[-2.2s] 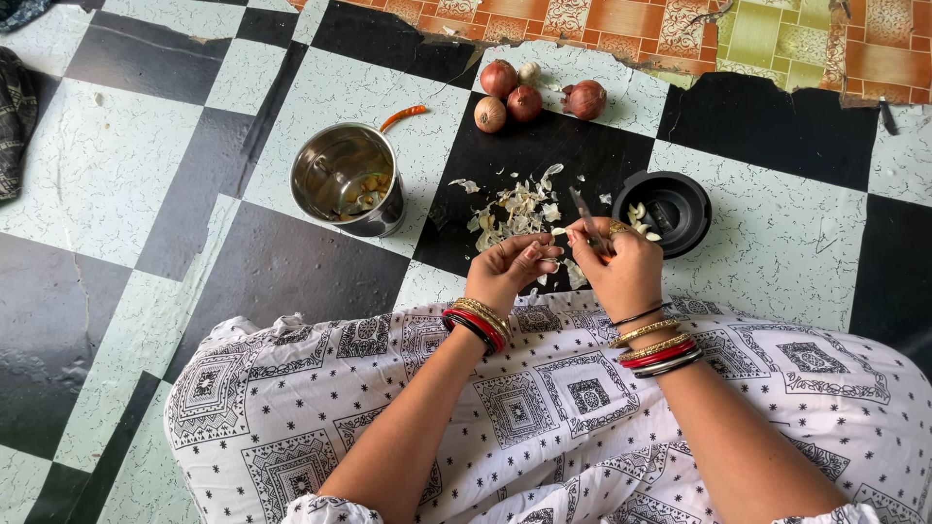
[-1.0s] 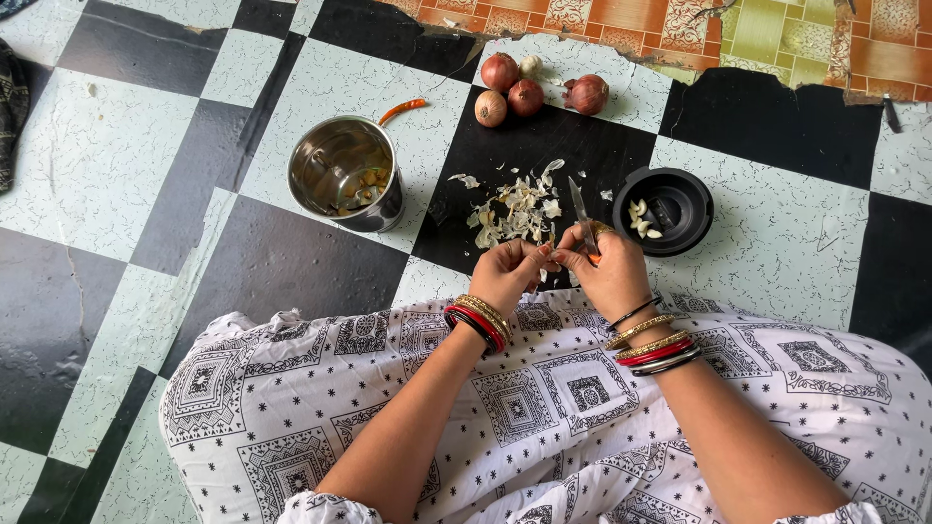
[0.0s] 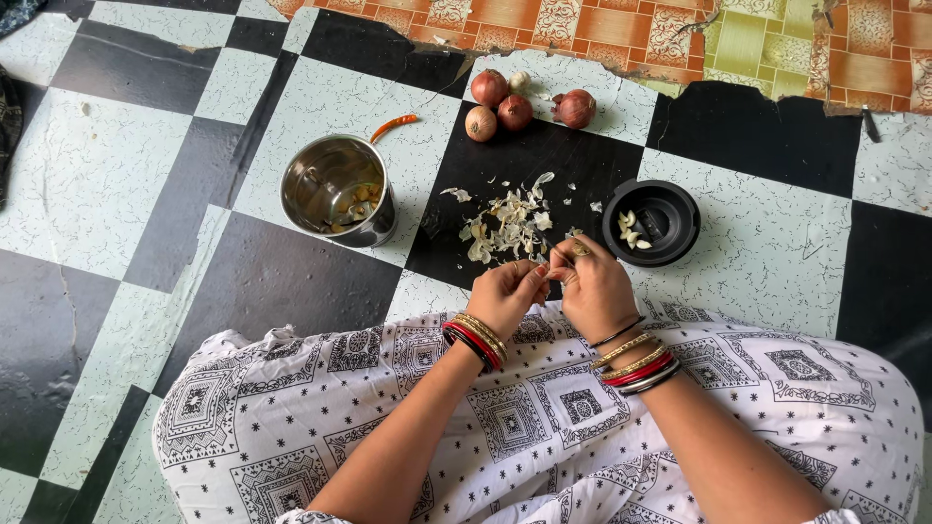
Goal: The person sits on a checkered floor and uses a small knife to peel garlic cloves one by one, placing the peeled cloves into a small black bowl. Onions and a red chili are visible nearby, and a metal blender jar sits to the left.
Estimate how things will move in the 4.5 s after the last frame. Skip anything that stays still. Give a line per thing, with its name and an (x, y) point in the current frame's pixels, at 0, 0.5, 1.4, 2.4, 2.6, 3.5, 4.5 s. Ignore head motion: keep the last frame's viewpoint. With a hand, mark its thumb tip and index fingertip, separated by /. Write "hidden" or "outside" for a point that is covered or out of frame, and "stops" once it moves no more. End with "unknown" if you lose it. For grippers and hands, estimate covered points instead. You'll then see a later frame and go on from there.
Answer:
small knife with orange handle: (577, 250) (597, 250) (642, 249) (591, 277) (595, 275) (597, 267) (592, 267)
garlic clove: (546, 269) (513, 250) (529, 259) (541, 264) (540, 265) (543, 258) (548, 264)
left hand: (540, 269)/(547, 280) (511, 246)/(523, 261) (529, 262)/(536, 283) (537, 261)/(544, 272) (532, 253)/(544, 270) (539, 254)/(537, 275) (541, 252)/(540, 276)
right hand: (557, 263)/(562, 265) (552, 249)/(548, 243) (605, 235)/(589, 227) (545, 272)/(545, 264) (548, 269)/(551, 267) (548, 261)/(551, 255) (555, 255)/(563, 256)

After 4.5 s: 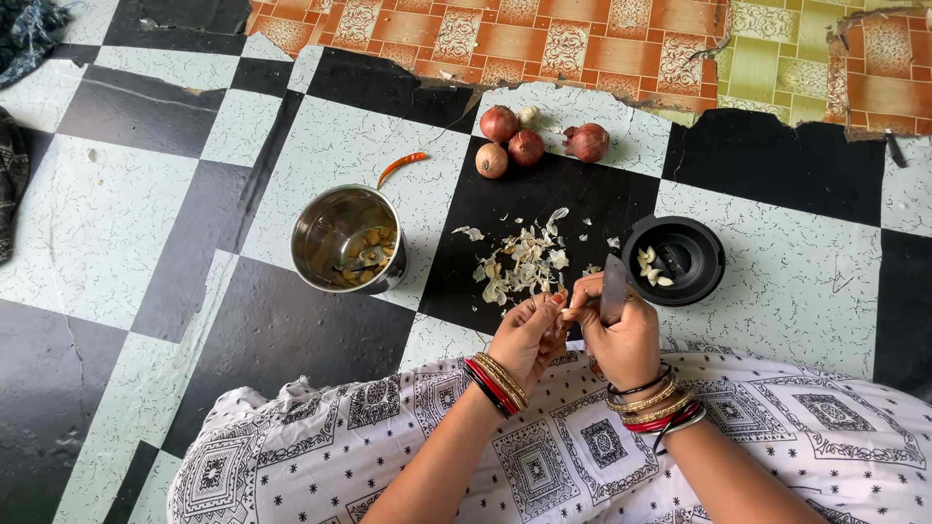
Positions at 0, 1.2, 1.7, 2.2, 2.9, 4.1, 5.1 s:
small knife with orange handle: (610, 314) (612, 341) (631, 337) (614, 339) stops
left hand: (553, 295)/(553, 320) (556, 316)/(558, 321) (542, 307)/(549, 313) (554, 311)/(554, 316) (555, 319)/(549, 319) (548, 303)/(558, 308) (555, 318)/(561, 321)
right hand: (569, 301)/(578, 302) (564, 336)/(569, 325) (598, 320)/(595, 295) (568, 331)/(571, 319) (570, 332)/(573, 325) (572, 323)/(571, 305) (563, 334)/(576, 324)

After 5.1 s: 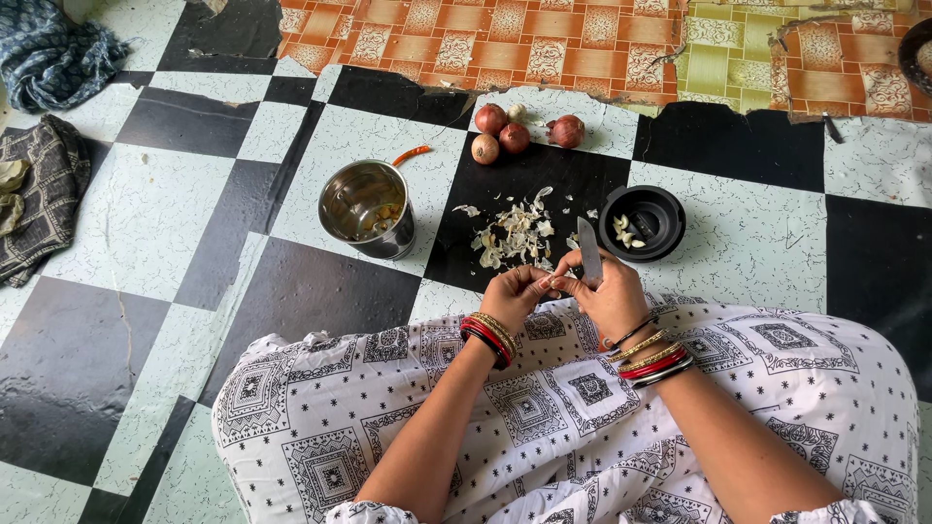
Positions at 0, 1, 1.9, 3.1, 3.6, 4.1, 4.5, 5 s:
garlic clove: (552, 278) (533, 265) (546, 267) (549, 270) (544, 276) (544, 277) (546, 277) (552, 275)
left hand: (548, 279)/(553, 284) (530, 264)/(537, 274) (542, 267)/(546, 273) (544, 271)/(545, 267) (537, 272)/(532, 267) (538, 273)/(533, 270) (539, 273)/(537, 268) (551, 272)/(547, 276)

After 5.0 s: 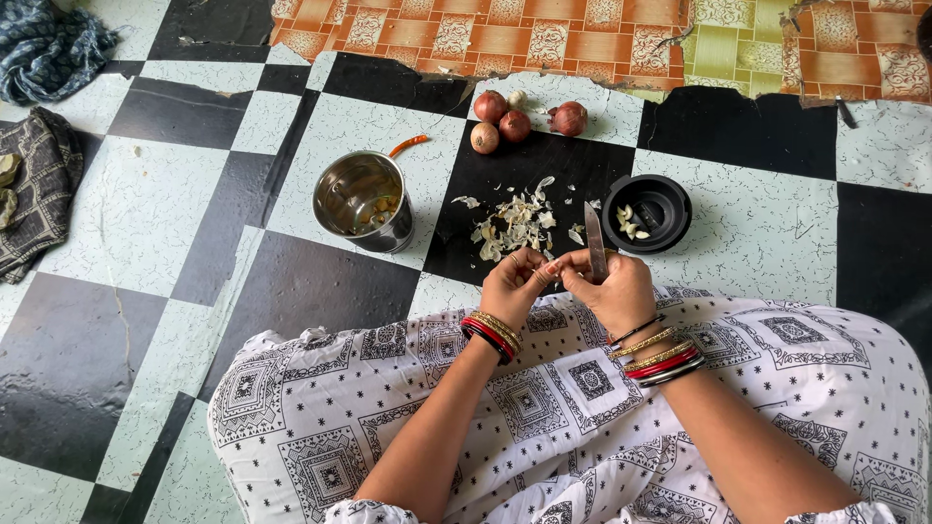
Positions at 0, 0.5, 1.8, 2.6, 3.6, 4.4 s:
small knife with orange handle: (599, 271) (612, 262) (763, 230) (607, 267) (579, 274) (566, 265)
garlic clove: (555, 269) (547, 262) (638, 236) hidden hidden hidden
garlic clove: hidden hidden hidden (509, 280) (529, 271) (544, 265)
left hand: (555, 266)/(550, 270) (543, 259)/(550, 261) (634, 196)/(634, 241) (503, 277)/(504, 278) (521, 268)/(522, 264) (531, 268)/(538, 257)
right hand: (562, 271)/(562, 264) (578, 252)/(574, 249) (740, 202)/(737, 198) (574, 274)/(577, 263) (571, 263)/(564, 258) (547, 271)/(558, 269)

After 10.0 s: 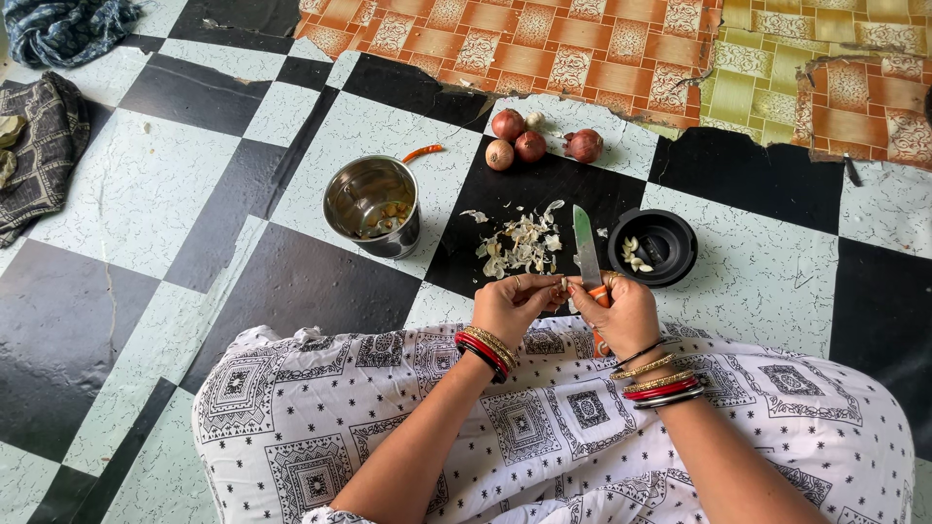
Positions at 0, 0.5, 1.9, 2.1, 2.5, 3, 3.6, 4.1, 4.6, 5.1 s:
left hand: (549, 290)/(558, 277) (550, 291)/(556, 278) (547, 281)/(551, 277) (538, 276)/(542, 267) (537, 278)/(540, 263) (545, 283)/(548, 267) (544, 282)/(548, 268) (546, 281)/(549, 265) (550, 283)/(555, 268) (548, 289)/(556, 280)
right hand: (571, 291)/(573, 286) (568, 295)/(572, 297) (566, 293)/(567, 277) (578, 284)/(571, 255) (571, 280)/(568, 291) (563, 285)/(583, 296) (563, 286)/(579, 298) (567, 285)/(576, 274) (574, 289)/(574, 282) (565, 293)/(569, 293)

